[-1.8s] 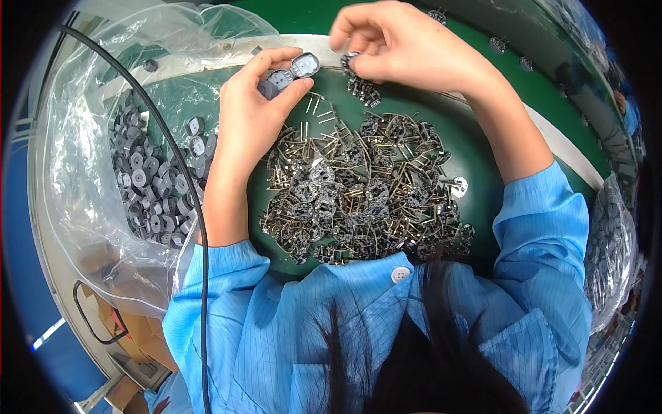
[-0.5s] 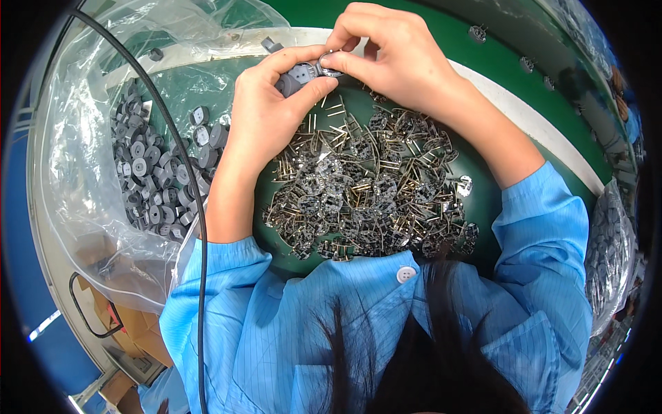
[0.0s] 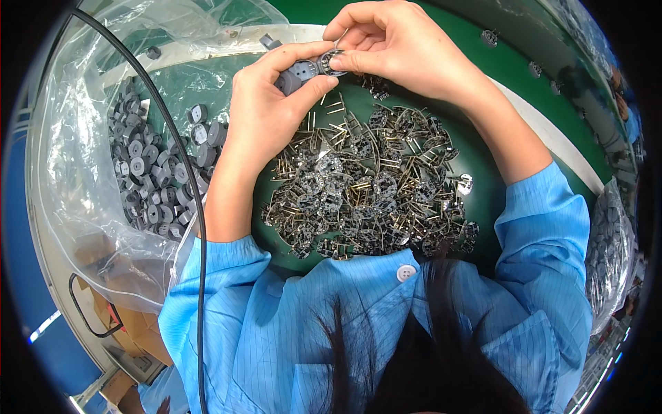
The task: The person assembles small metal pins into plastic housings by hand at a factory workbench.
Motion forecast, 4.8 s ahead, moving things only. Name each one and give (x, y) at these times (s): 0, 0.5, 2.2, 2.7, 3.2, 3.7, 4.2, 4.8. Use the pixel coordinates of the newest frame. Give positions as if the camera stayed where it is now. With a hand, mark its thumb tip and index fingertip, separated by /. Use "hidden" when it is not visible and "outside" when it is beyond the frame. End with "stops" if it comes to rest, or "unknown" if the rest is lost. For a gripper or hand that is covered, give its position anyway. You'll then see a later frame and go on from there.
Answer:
gray plastic housing: (331, 65) (333, 57) (330, 63) (324, 51) (398, 34) (473, 30) stops
round circuit board with pins: (331, 62) (335, 59) (330, 60) (326, 51) (399, 33) (473, 28) stops
gray plastic housing: (302, 71) (300, 67) (290, 77) (294, 80) (245, 70) (241, 64) (237, 59) (303, 65)
gray plastic housing: hidden hidden hidden hidden (269, 88) (262, 90) (263, 50) (332, 66)
round circuit board with pins: hidden hidden hidden (335, 68) (335, 68) (346, 57) (348, 60) (335, 63)
left hand: (332, 82)/(327, 48) (324, 81)/(329, 46) (336, 82)/(325, 51) (324, 77)/(317, 38) (269, 62)/(251, 41) (283, 81)/(267, 54) (252, 53)/(247, 39) (315, 64)/(320, 50)
right hand: (339, 63)/(336, 49) (338, 63)/(326, 35) (332, 47)/(339, 39) (334, 47)/(330, 34) outside (355, 66)/(344, 54) (352, 56)/(349, 49) (342, 57)/(345, 47)

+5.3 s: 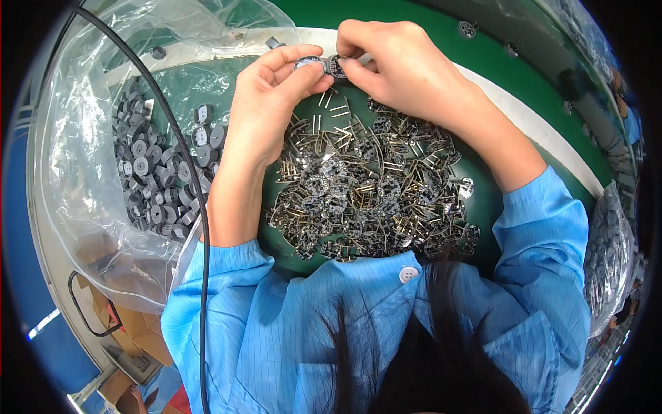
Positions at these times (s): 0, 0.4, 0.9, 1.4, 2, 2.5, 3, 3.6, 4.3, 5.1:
gray plastic housing: (308, 65) (305, 60) (255, 50) (314, 65) (331, 71) (335, 68) (418, 3) (475, 29) stops
gray plastic housing: (335, 67) (336, 55) (423, 3) (506, 40) stops
round circuit board with pins: (338, 67) (337, 58) (451, 56) (550, 81) stops
round circuit board with pins: (376, 103) (376, 103) (376, 103) (380, 103) (331, 69) (335, 67) (419, 2) (475, 27) stops
gray plastic housing: hidden hidden hidden hidden hidden hidden (256, 122) (276, 68) (323, 54) (332, 62)
round circuit board with pins: (314, 70) (314, 70) (314, 70) (314, 70) (314, 70) (314, 70) (314, 70) (334, 71) (332, 47) (332, 59)
gray plastic housing: hidden hidden hidden hidden hidden hidden (239, 134) (257, 85) (296, 62) (304, 68)
left hand: (318, 66)/(319, 50) (314, 58)/(307, 46) (266, 43)/(261, 31) (325, 76)/(303, 44) (346, 86)/(334, 54) (345, 86)/(336, 47) (226, 141)/(234, 99) (271, 83)/(260, 62) (318, 70)/(309, 49) (332, 79)/(325, 49)
right hand: (349, 60)/(349, 49) (347, 54)/(338, 37) outside (376, 98)/(369, 91) (338, 62)/(336, 44) (336, 62)/(338, 55) outside (339, 79)/(320, 70) (331, 47)/(332, 45) (333, 65)/(330, 53)

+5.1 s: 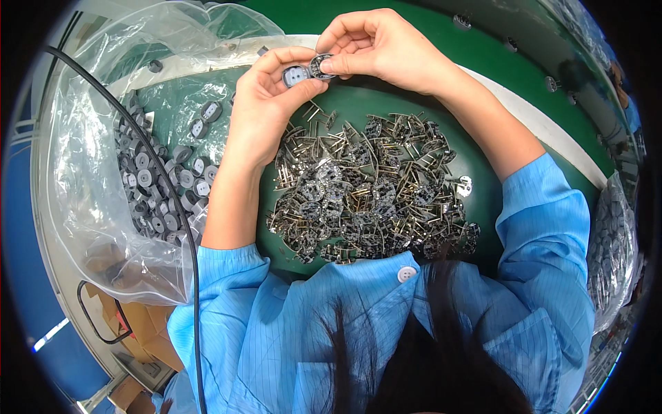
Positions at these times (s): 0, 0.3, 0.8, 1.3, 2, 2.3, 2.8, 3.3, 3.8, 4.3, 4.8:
gray plastic housing: (322, 68) (322, 60) (330, 55) (366, 37) (421, 18) (445, 12) stops
round circuit board with pins: (322, 65) (324, 61) (331, 54) (367, 36) (421, 17) (445, 11) stops
gray plastic housing: (296, 76) (296, 70) (304, 66) (263, 58) (274, 68) (288, 73) (315, 82) (315, 83) (318, 78) stops
round circuit board with pins: hidden (314, 108) (314, 108) (314, 108) (348, 78) (357, 69) (315, 79) stops
left hand: (324, 85)/(316, 55) (300, 71)/(304, 48) (305, 73)/(307, 48) (263, 60)/(265, 41) (295, 73)/(280, 50) (306, 82)/(292, 56) (330, 91)/(313, 62) (329, 95)/(316, 69) (325, 90)/(318, 63) stops
right hand: (324, 70)/(321, 59) (327, 64)/(326, 53) (328, 56)/(326, 41) outside (333, 91)/(341, 82) (358, 89)/(360, 76) (311, 71)/(317, 60) (319, 72)/(319, 53) (318, 80)/(317, 59) (318, 79)/(316, 60) (323, 75)/(320, 66)

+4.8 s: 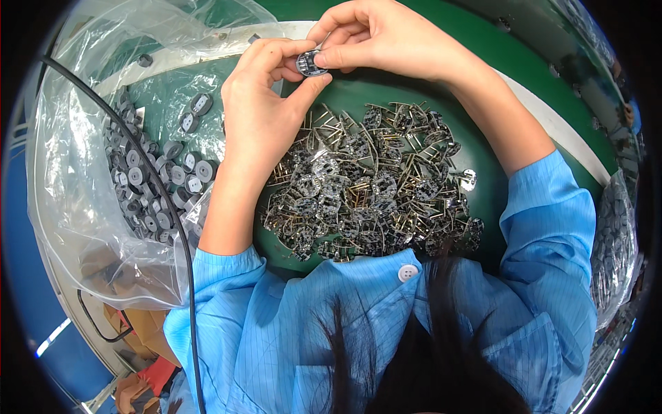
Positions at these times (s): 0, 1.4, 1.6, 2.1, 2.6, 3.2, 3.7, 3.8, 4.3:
gray plastic housing: (311, 63) (321, 64) (334, 35) hidden hidden (481, 7) stops
round circuit board with pins: (311, 62) (322, 63) (336, 36) hidden hidden (481, 5) stops
left hand: (324, 77)/(312, 46) (330, 81)/(323, 50) (302, 78)/(285, 33) (171, 73)/(162, 65) (146, 154)/(127, 157) (193, 96)/(165, 87) (219, 78)/(187, 60) (258, 62)/(232, 44) (278, 52)/(255, 34)
right hand: (319, 62)/(317, 53) (322, 64)/(319, 42) (340, 34)/(340, 19) outside outside (478, 251)/(464, 177) (432, 101)/(391, 47) (412, 62)/(380, 22) (342, 55)/(331, 42)

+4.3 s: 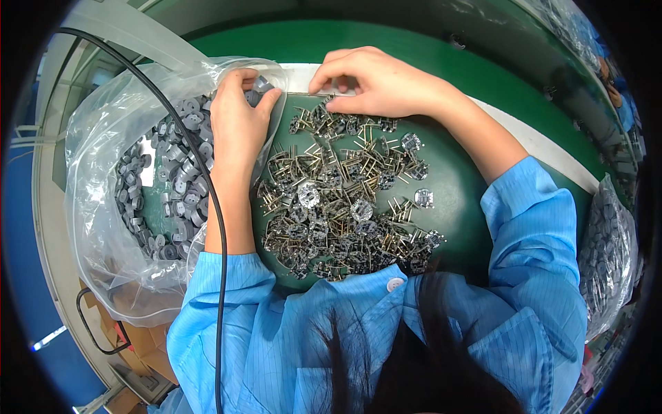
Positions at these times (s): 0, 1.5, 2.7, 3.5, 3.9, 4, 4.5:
gray plastic housing: (251, 96) (293, 100) (372, 28) (398, 36) stops
round circuit board with pins: (333, 94) (292, 97) (372, 27) (398, 34) stops
gray plastic housing: hidden hidden (254, 100) (268, 88) (314, 96) (309, 93) (307, 99)
round circuit board with pins: hidden hidden hidden (329, 85) (344, 73) (340, 76) (306, 96)
gray plastic housing: hidden hidden (252, 120) (247, 109) (287, 106) stops
left hand: (276, 91)/(256, 74) (315, 108)/(296, 79) (239, 105)/(236, 86) (277, 93)/(267, 75) (304, 100)/(306, 83) (299, 100)/(301, 83) (289, 103)/(301, 84)
right hand: (332, 95)/(322, 83) (297, 90)/(301, 78) (373, 25)/(378, 17) (322, 98)/(323, 82) (332, 59)/(335, 58) (341, 78)/(343, 69) (307, 90)/(310, 79)

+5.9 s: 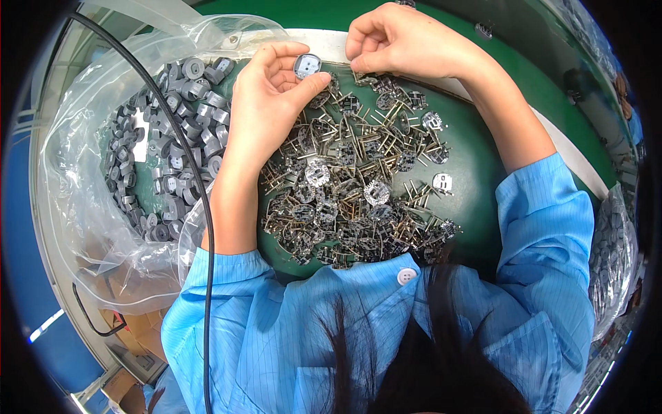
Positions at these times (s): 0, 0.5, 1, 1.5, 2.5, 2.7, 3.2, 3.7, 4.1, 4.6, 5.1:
gray plastic housing: (307, 66) (309, 67) (303, 67) (311, 70) (392, 4) (406, 8) (457, 27) stops
round circuit board with pins: (364, 76) (346, 73) (323, 70) (306, 68) (393, 3) (407, 6) (457, 25) stops
gray plastic housing: hidden hidden hidden hidden (262, 68) (262, 68) (298, 53) (306, 60) (326, 66) (342, 9) hidden
round circuit board with pins: hidden hidden hidden hidden hidden hidden (340, 81) (351, 85) (327, 63) (344, 11) hidden
gray plastic housing: hidden hidden hidden hidden (257, 90) (257, 90) (275, 76) (274, 71) (296, 69) (275, 54) (276, 57)
left hand: (325, 76)/(306, 48) (323, 76)/(312, 47) (327, 77)/(312, 44) (335, 78)/(314, 51) (247, 86)/(238, 72) (269, 85)/(239, 69) (305, 67)/(293, 44) (295, 65)/(297, 51) (306, 67)/(313, 52) (289, 57)/(284, 37) (300, 64)/(289, 40)
right hand: (354, 67)/(360, 62) (322, 63)/(310, 48) (322, 64)/(329, 53) (307, 67)/(310, 55) (397, 2)/outside (368, 1)/outside (348, 86)/(332, 69) (351, 74)/(352, 61) (325, 58)/(330, 47) (346, 13)/(349, 3) (348, 24)/(357, 16)

